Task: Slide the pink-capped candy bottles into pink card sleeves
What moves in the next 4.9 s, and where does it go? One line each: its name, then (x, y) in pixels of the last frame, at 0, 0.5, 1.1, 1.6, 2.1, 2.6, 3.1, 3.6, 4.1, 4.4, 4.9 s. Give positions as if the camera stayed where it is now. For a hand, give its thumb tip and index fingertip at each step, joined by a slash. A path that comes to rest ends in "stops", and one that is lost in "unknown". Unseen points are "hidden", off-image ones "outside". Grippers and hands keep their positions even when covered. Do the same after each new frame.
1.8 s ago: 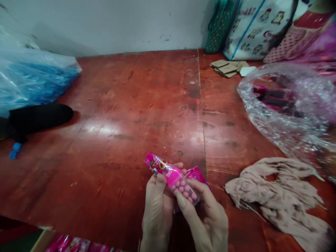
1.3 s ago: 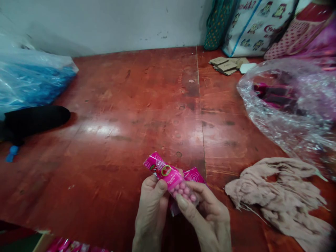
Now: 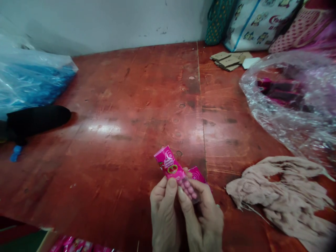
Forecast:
pink-capped candy bottle: (184, 186) (179, 188) (181, 189) (182, 187) (184, 187) (185, 186) (184, 188) (185, 190) (183, 193) (178, 189) (177, 189)
pink printed sleeve: (169, 163) (166, 164) (166, 167) (173, 165) (171, 166) (172, 167) (173, 167) (175, 170) (171, 173) (166, 168) (166, 170)
left hand: (176, 178)/(180, 173) (166, 174)/(176, 175) (169, 180)/(173, 180) (172, 182)/(178, 176) (177, 180)/(184, 178) (176, 181)/(185, 175) (177, 182)/(184, 176) (172, 185)/(176, 185) (175, 183)/(183, 179) (169, 182)/(176, 180) (168, 184)/(174, 186)
right hand: (183, 194)/(185, 182) (179, 200)/(182, 183) (181, 198)/(181, 186) (180, 192)/(175, 199) (181, 196)/(179, 183) (184, 194)/(180, 184) (181, 194)/(177, 198) (184, 197)/(179, 191) (177, 199)/(174, 196) (172, 196)/(167, 202) (177, 196)/(177, 210)

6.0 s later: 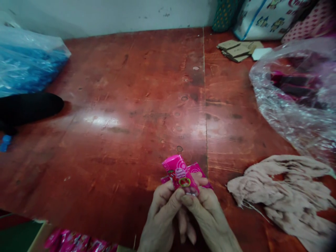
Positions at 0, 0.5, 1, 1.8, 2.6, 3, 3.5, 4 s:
pink-capped candy bottle: (186, 185) outside hidden hidden hidden hidden hidden hidden
pink printed sleeve: (180, 175) outside hidden hidden hidden hidden hidden hidden
pink printed sleeve: (198, 176) (198, 176) (198, 176) (201, 178) (209, 174) (222, 190) (275, 205) (318, 200)
left hand: (182, 189)/(192, 183) (82, 229)/(93, 223) unknown
right hand: (180, 194)/(180, 220) (228, 202)/(222, 191) (212, 192)/(215, 186) (217, 182)/(208, 183) (236, 184)/(221, 175) (243, 202)/(227, 203) (293, 217)/(278, 230) outside/(326, 209)

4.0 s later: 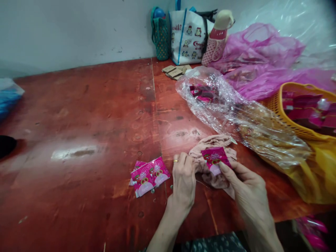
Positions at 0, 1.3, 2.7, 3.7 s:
pink printed sleeve: (216, 160) (162, 181) (157, 184) (153, 174)
left hand: (194, 163)/(199, 166) (159, 173)/(162, 179) (145, 184)/(150, 181) (150, 167)/(146, 171)
right hand: (222, 167)/(219, 163) (168, 186)/(168, 180) (165, 187)/(162, 182) (164, 182)/(158, 175)

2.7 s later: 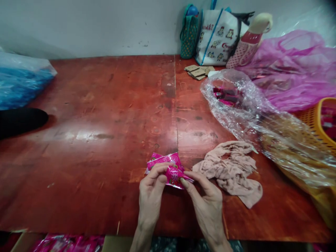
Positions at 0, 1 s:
pink printed sleeve: (176, 176) (170, 166)
left hand: (167, 174)/(171, 173) (167, 160)/(164, 162)
right hand: (185, 181)/(182, 175) (182, 176)/(175, 169)

